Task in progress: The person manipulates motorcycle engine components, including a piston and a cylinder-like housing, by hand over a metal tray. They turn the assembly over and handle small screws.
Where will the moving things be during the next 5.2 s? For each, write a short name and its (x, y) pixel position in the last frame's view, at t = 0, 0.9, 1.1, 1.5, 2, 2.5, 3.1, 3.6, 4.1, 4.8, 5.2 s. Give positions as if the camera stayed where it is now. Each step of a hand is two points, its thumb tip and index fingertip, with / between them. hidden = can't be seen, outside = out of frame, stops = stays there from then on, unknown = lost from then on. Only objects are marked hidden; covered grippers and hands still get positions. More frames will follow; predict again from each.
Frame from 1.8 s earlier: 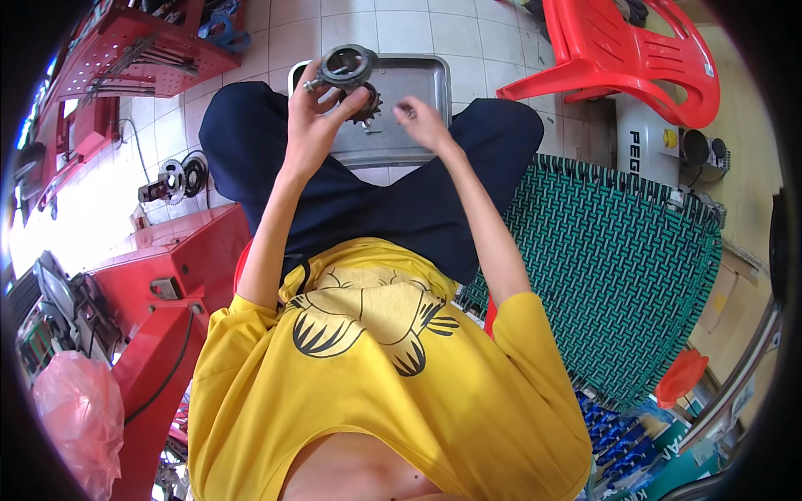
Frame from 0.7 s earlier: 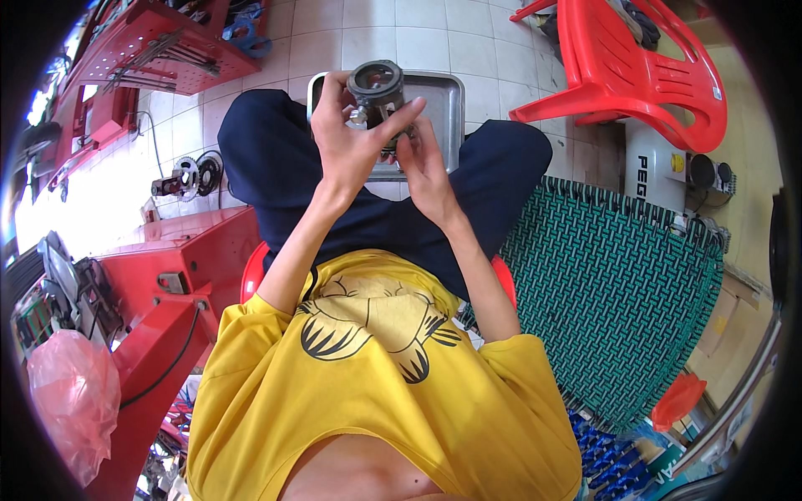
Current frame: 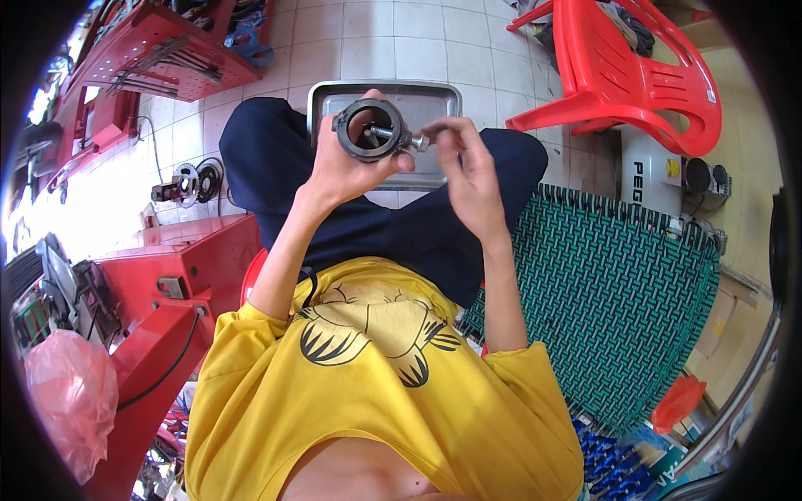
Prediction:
metal cylindrical cage housing with sprocket and rod: (371, 130) (391, 122) (399, 127) (403, 126) (404, 128) (403, 130) (400, 130) (396, 129) (396, 128) (394, 131) (391, 124)
silver hex bolt: (407, 139) (418, 123) (422, 119) (438, 119) (441, 123) (444, 124) (441, 124) (439, 124) (437, 123) (436, 127) (436, 119)
left hand: (423, 168)/(392, 134) (424, 163)/(411, 121) (419, 167)/(416, 127) (421, 163)/(409, 107) (419, 164)/(409, 109) (420, 165)/(410, 112) (415, 164)/(405, 109) (410, 162)/(400, 107) (411, 163)/(401, 106) (410, 163)/(400, 109) (407, 156)/(396, 108)
right hand: (445, 133)/(428, 136) (425, 125)/(428, 130) (431, 118)/(434, 119) (450, 119)/(453, 114) (444, 127)/(454, 114) (458, 117)/(462, 109) (452, 124)/(454, 115) (438, 134)/(443, 115) (442, 122)/(446, 113) (443, 127)/(438, 122) (454, 121)/(455, 104)

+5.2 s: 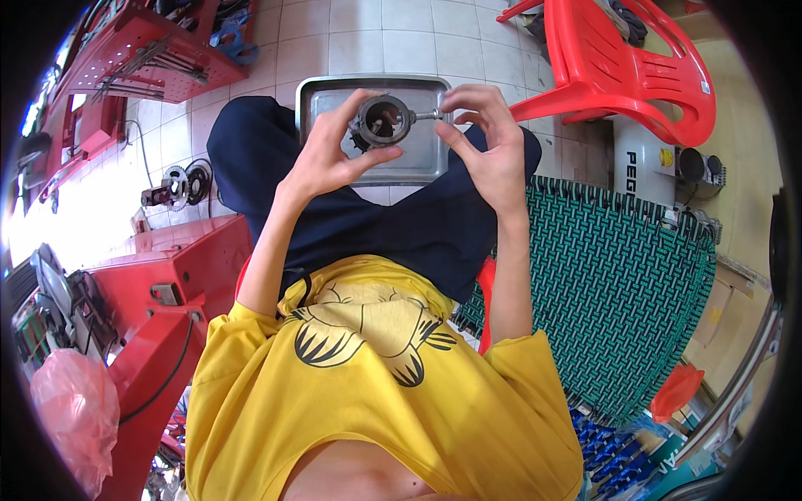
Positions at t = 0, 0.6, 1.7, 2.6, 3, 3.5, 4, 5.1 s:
metal cylindrical cage housing with sprocket and rod: (381, 121) (386, 96) (386, 102) (392, 113) (399, 125) (401, 127) (395, 124) (390, 125)
silver hex bolt: (427, 115) (427, 84) (429, 95) (432, 109) (438, 120) (444, 120) (434, 115) (441, 114)
left hand: (398, 154)/(385, 104) (407, 124)/(394, 88) (407, 133)/(392, 90) (410, 143)/(395, 99) (410, 152)/(404, 105) (406, 152)/(401, 105) stops
right hand: (445, 117)/(446, 99) (440, 79)/(436, 79) (434, 88)/(433, 86) (440, 87)/(444, 70) (438, 97)/(445, 77) (437, 110)/(437, 97) (433, 99)/(434, 86) (430, 106)/(436, 89)

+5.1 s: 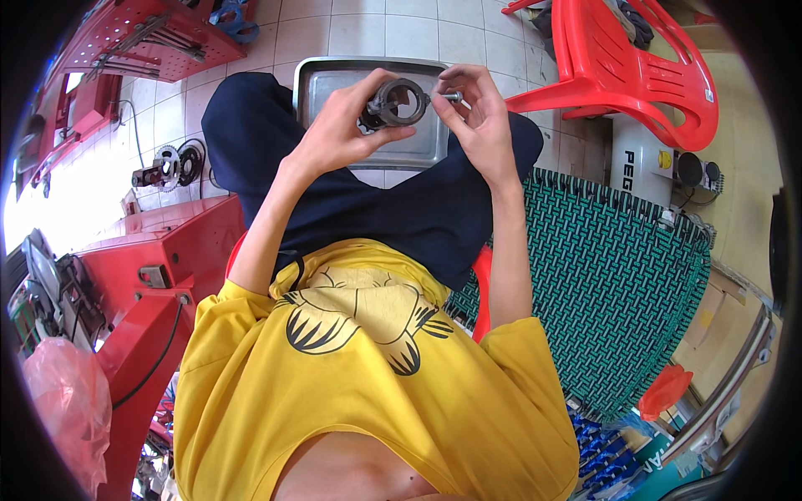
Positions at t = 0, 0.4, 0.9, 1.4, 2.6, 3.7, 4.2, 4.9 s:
metal cylindrical cage housing with sprocket and rod: (395, 104) (386, 100) (386, 102) (385, 104) (314, 97) (353, 68) (361, 59) (369, 68)
silver hex bolt: (449, 96) (439, 91) (429, 96) (448, 95) (406, 116) hidden hidden hidden
left hand: (411, 133)/(402, 88) (404, 133)/(395, 83) (404, 131)/(391, 86) (405, 134)/(390, 87) (308, 81)/(311, 83) (309, 49)/(365, 28) (309, 31)/(389, 19) (318, 35)/(404, 29)
right hand: (438, 87)/(444, 70) (430, 90)/(441, 71) (418, 98)/(426, 76) (429, 91)/(440, 77) (410, 123)/(405, 116) (392, 130)/(390, 127) (404, 110)/(381, 120) (375, 141)/(378, 127)

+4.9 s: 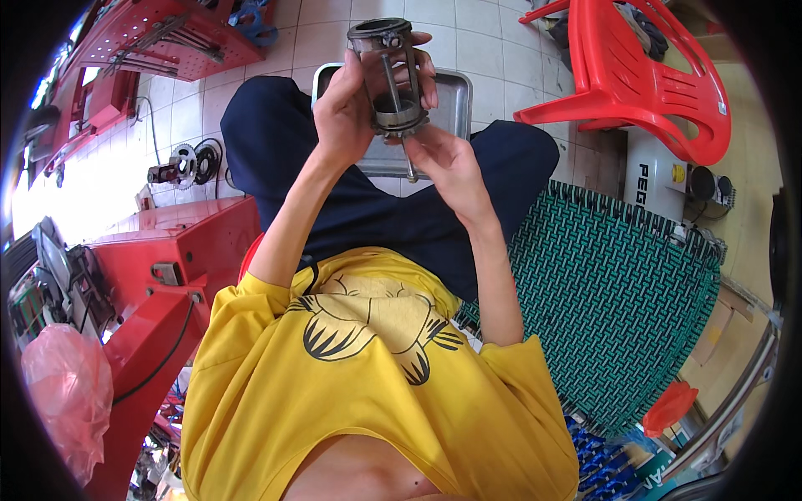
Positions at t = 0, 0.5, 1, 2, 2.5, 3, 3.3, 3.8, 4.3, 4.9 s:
left hand: (340, 43)/(425, 40) (355, 50)/(437, 50) (347, 51)/(428, 46) (358, 85)/(385, 33) (397, 110)/(389, 41) (403, 107)/(397, 49) (381, 85)/(385, 41) (372, 86)/(387, 40) (376, 90)/(386, 42) (374, 79)/(378, 36)
right hand: (394, 151)/(397, 137) (396, 150)/(395, 137) (401, 146)/(400, 142) (451, 113)/(446, 102) (438, 132)/(446, 103) (443, 131)/(452, 108) (439, 125)/(449, 104) (443, 128)/(449, 121) (455, 114)/(451, 112) (438, 114)/(451, 99)

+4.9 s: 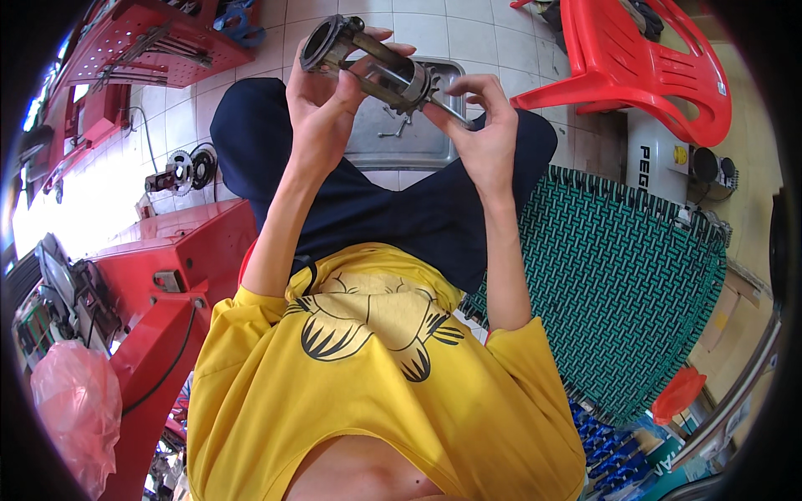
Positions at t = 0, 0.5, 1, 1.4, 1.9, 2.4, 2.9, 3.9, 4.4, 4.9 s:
metal cylindrical cage housing with sprocket and rod: (370, 65) (367, 66) (367, 68) (373, 71) (392, 92) (385, 90) (365, 79) (350, 79) (359, 82) (375, 90)
left hand: (352, 75)/(356, 30) (353, 85)/(350, 30) (350, 83)/(352, 29) (360, 92)/(358, 36) (399, 125)/(380, 56) (387, 124)/(378, 53) (349, 91)/(348, 41) (319, 88)/(334, 39) (335, 96)/(338, 43) (365, 124)/(361, 48)
right hand: (427, 105)/(440, 89) (426, 100)/(426, 94) (436, 96)/(435, 89) (431, 108)/(438, 89) (426, 135)/(435, 110) (421, 130)/(432, 102) (419, 132)/(428, 104) (418, 124)/(426, 105) (433, 104)/(431, 94) (425, 123)/(427, 117)

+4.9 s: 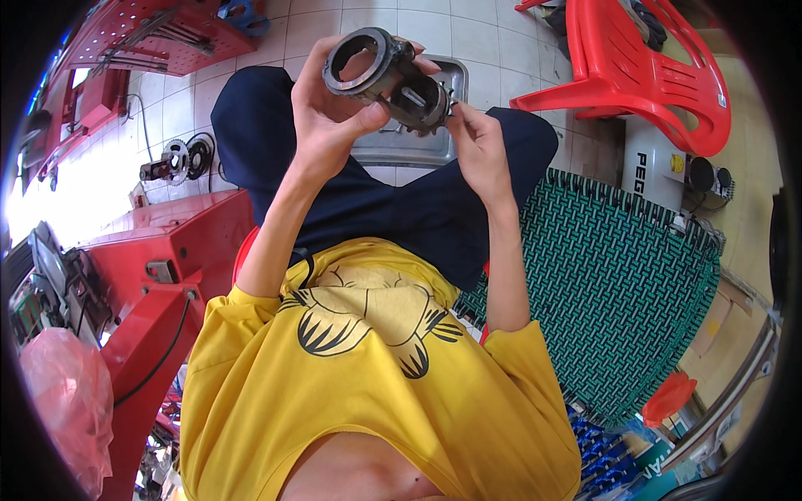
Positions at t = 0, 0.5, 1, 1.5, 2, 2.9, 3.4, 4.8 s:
metal cylindrical cage housing with sprocket and rod: (388, 81) (388, 77) (396, 89) (391, 83) (374, 66) (362, 60) (366, 61) (356, 59)
left hand: (383, 113)/(381, 38) (386, 111)/(380, 33) (397, 127)/(381, 45) (398, 122)/(376, 42) (353, 81)/(370, 22) (328, 51)/(353, 17) (336, 56)/(360, 20) (313, 55)/(350, 17)
right hand: (433, 119)/(435, 113) (452, 105)/(444, 93) (422, 131)/(423, 116) (431, 125)/(432, 113) (431, 107)/(428, 103) (407, 118)/(411, 104) (436, 90)/(432, 83) (426, 97)/(419, 100)

